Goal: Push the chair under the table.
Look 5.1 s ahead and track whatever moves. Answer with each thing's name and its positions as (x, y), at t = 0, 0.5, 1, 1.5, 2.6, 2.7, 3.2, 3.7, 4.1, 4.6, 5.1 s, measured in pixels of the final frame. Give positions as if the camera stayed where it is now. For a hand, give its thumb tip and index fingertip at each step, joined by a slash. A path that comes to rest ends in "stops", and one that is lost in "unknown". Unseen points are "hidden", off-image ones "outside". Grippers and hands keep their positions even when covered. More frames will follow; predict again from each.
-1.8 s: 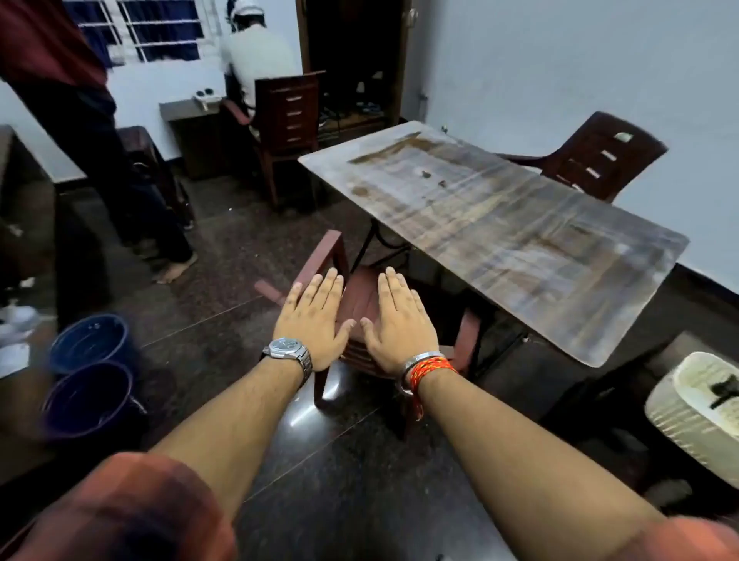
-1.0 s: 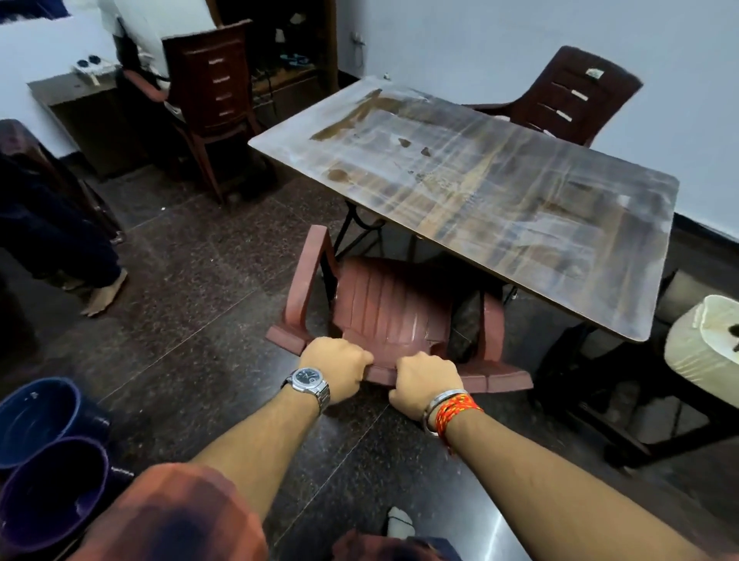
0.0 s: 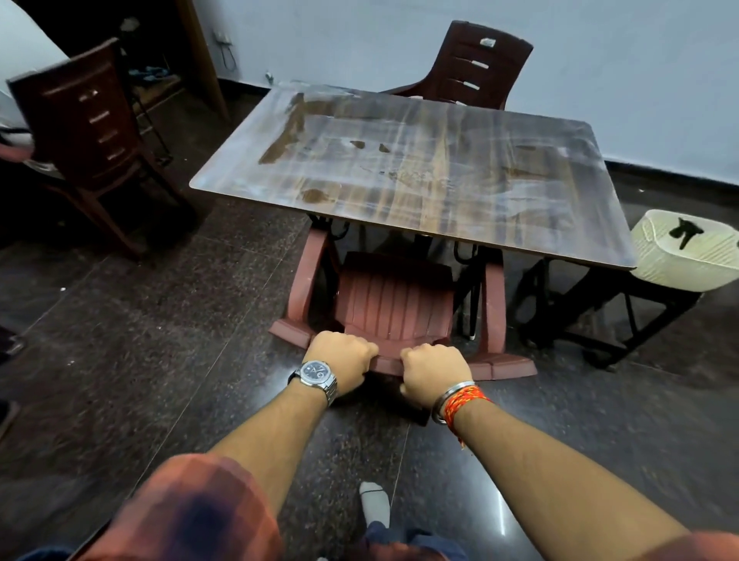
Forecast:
maroon plastic armchair: (395, 324) (393, 313) (395, 312) (393, 297) (437, 153) stops
left hand: (358, 361)/(366, 355) (360, 345)/(366, 339) (344, 363)/(358, 353) (356, 308)/(362, 308) (210, 198)/(193, 176) (178, 176)/(165, 155) (141, 118)/(133, 96) (158, 67)/(157, 50) (212, 33)/(219, 17) (303, 13)/outside (372, 9)/outside
right hand: (402, 372)/(408, 359) (405, 352)/(408, 343) (412, 346)/(409, 340) (403, 317)/(401, 310) (232, 202)/(237, 168) (207, 183)/(214, 150) (165, 125)/(179, 102) (174, 73)/(192, 58) (221, 31)/(239, 19) (308, 16)/(324, 7) (376, 7)/(393, 1)

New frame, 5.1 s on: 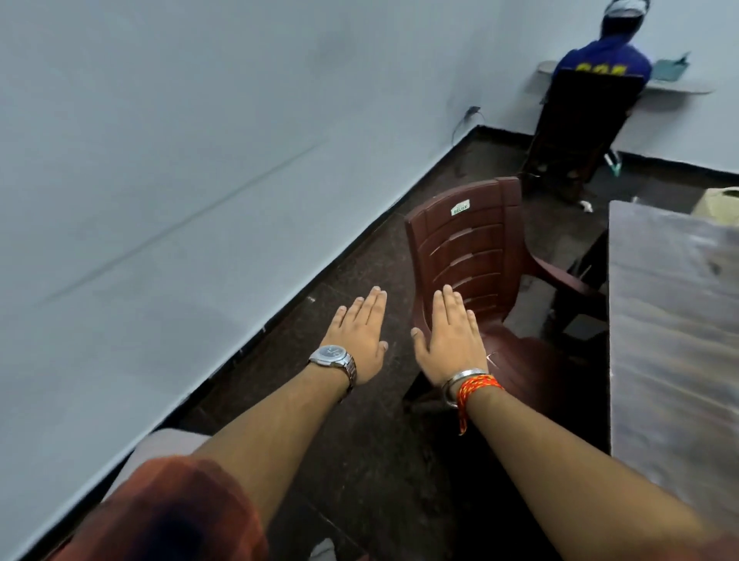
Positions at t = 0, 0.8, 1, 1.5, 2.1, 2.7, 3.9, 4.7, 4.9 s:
maroon plastic armchair: (491, 301) (491, 301) (491, 301) (491, 310) (468, 293) (466, 303) (511, 308) (507, 291) (502, 285)
left hand: (385, 337)/(379, 286) (400, 192)/(436, 175) (426, 193)/(461, 181) (466, 194)/(473, 202) (416, 209)/(419, 216) (417, 225)/(419, 229) (461, 253)/(471, 258) (475, 245)/(478, 250) (467, 245)/(474, 247)
right hand: (416, 327)/(441, 289) (428, 188)/(461, 185) (436, 188)/(472, 191) (445, 203)/(454, 205) (409, 214)/(417, 219) (408, 234)/(412, 238) (459, 266)/(464, 268) (461, 268)/(467, 270) (455, 266)/(467, 267)

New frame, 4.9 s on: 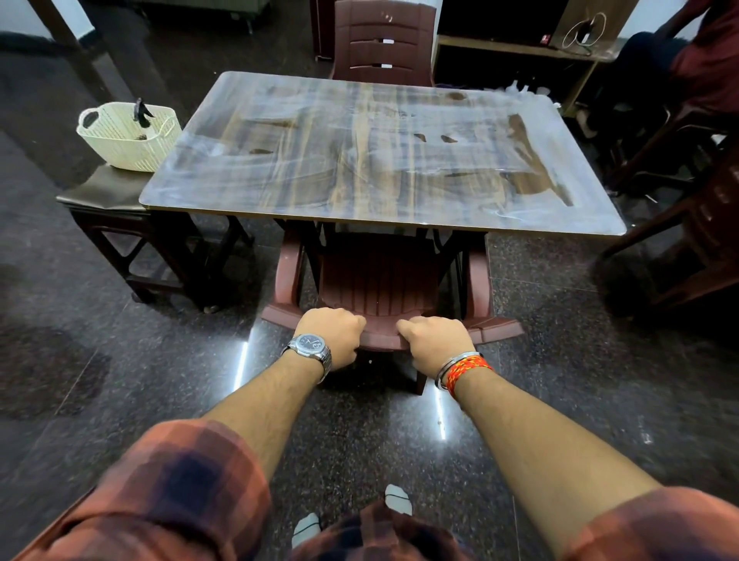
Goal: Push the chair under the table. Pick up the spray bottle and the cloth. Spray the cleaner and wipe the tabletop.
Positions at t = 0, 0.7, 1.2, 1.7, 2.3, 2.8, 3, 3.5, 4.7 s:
white spray bottle with black nozzle: (142, 121) (142, 121) (142, 121) (142, 121) (142, 121) (142, 121) (138, 124) (126, 115) (210, 135)
red and white checkered cloth: hidden hidden (138, 142) (138, 142) (138, 142) (138, 142) (141, 139) (143, 135) (211, 110)
left hand: (349, 341)/(350, 332) (279, 272)/(255, 235) (108, 213)/(80, 180) (69, 170)/(51, 142) (91, 125)/(91, 114) (125, 134)/(137, 131) (130, 138)/(143, 137) (123, 126)/(124, 128) (191, 111)/(202, 97)
right hand: (411, 344)/(405, 330) (307, 280)/(315, 240) (141, 215)/(156, 181) (95, 159)/(115, 138) (105, 110)/(129, 102) (128, 123)/(152, 116) (131, 125)/(144, 123) (125, 104)/(134, 111) (222, 102)/(218, 101)

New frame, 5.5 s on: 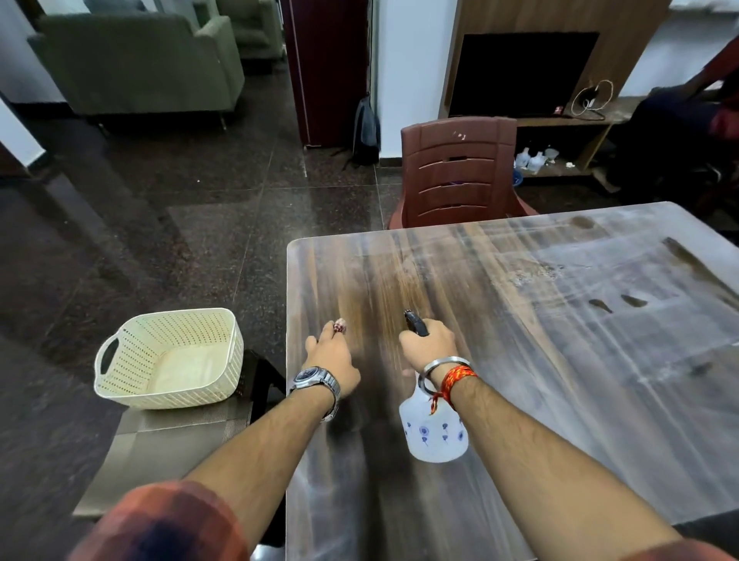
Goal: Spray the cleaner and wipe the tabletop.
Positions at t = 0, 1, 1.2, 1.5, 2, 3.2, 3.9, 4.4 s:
white spray bottle with black nozzle: (432, 407) (403, 369) (417, 354) (418, 349) (428, 325) (479, 322) (461, 434) outside
red and white checkered cloth: (338, 329) (333, 331) (326, 319) (300, 286) (328, 252) (320, 281) (339, 380) (305, 471)
left hand: (342, 368)/(339, 324) (357, 322)/(350, 305) (348, 307)/(333, 289) (321, 275)/(310, 270) (355, 245)/(341, 235) (352, 272)/(336, 262) (369, 387)/(359, 364) (335, 501)/(314, 460)
right hand: (409, 336)/(406, 340) (388, 302)/(390, 306) (401, 289)/(402, 294) (402, 282)/(402, 285) (431, 268)/(427, 270) (449, 264)/(452, 263) (431, 361)/(434, 372) (402, 518)/(406, 527)

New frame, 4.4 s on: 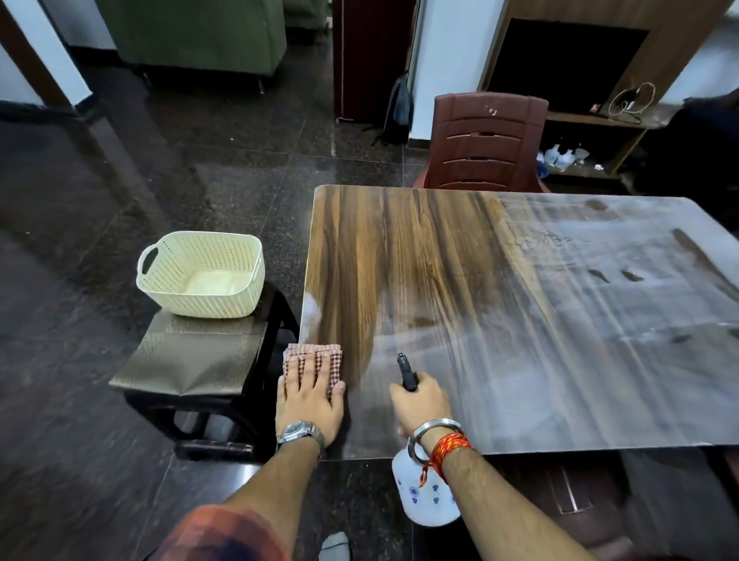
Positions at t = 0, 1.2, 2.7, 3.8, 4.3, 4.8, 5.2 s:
white spray bottle with black nozzle: (421, 468) (439, 508) (542, 496) (592, 510) (626, 528) (607, 467) (594, 386)
red and white checkered cloth: (312, 368) (312, 379) (333, 346) (389, 403) (484, 410) (480, 340) (491, 275)
left hand: (337, 382)/(322, 355) (345, 375)/(329, 350) (368, 345)/(350, 326) (429, 401)/(406, 371) (519, 438)/(509, 412) (509, 351)/(503, 329) (516, 287)/(512, 272)
right hand: (394, 389)/(396, 396) (406, 415)/(406, 422) (514, 405)/(515, 415) (565, 416)/(564, 429) (596, 428)/(597, 438) (577, 382)/(577, 390) (577, 325)/(577, 331)

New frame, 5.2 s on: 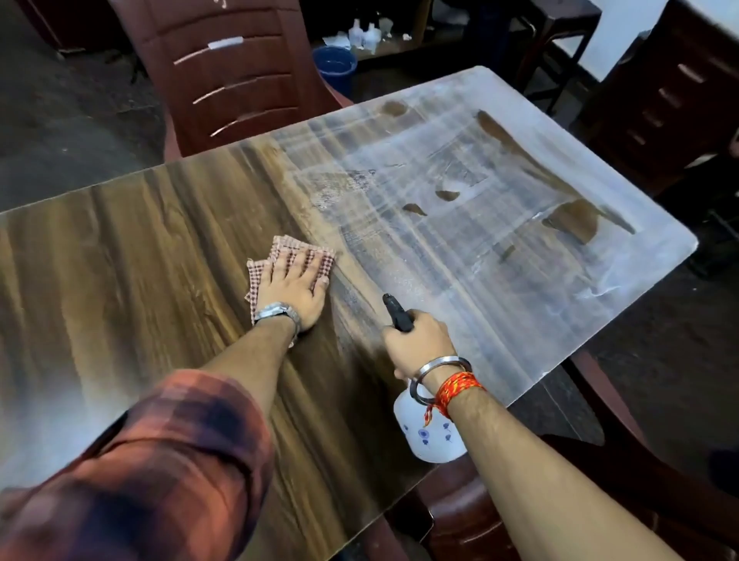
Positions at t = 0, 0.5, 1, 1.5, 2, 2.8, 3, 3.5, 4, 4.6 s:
white spray bottle with black nozzle: (425, 411) (460, 452) outside outside outside (727, 335) (721, 304) outside (697, 204) (690, 164)
red and white checkered cloth: (289, 272) (316, 282) (382, 453) (402, 463) (454, 433) (533, 326) (550, 309) (600, 288) (572, 275) (630, 259)
left hand: (323, 276)/(316, 253) (353, 290)/(346, 266) (431, 470)/(403, 414) (446, 455)/(419, 418) (495, 417)/(462, 389) (563, 310)/(534, 290) (578, 294)/(548, 275) (629, 265)/(596, 253) (580, 244)/(550, 243) (631, 229)/(595, 249)
right hand: (389, 329)/(391, 337) (429, 366)/(433, 375) (543, 521)/(546, 529) (633, 543)/(634, 546) (712, 448)/(702, 449) (674, 280)/(688, 288) (673, 251)/(677, 260) (692, 226)/(703, 226) (652, 198)/(660, 197) (671, 182)/(678, 180)

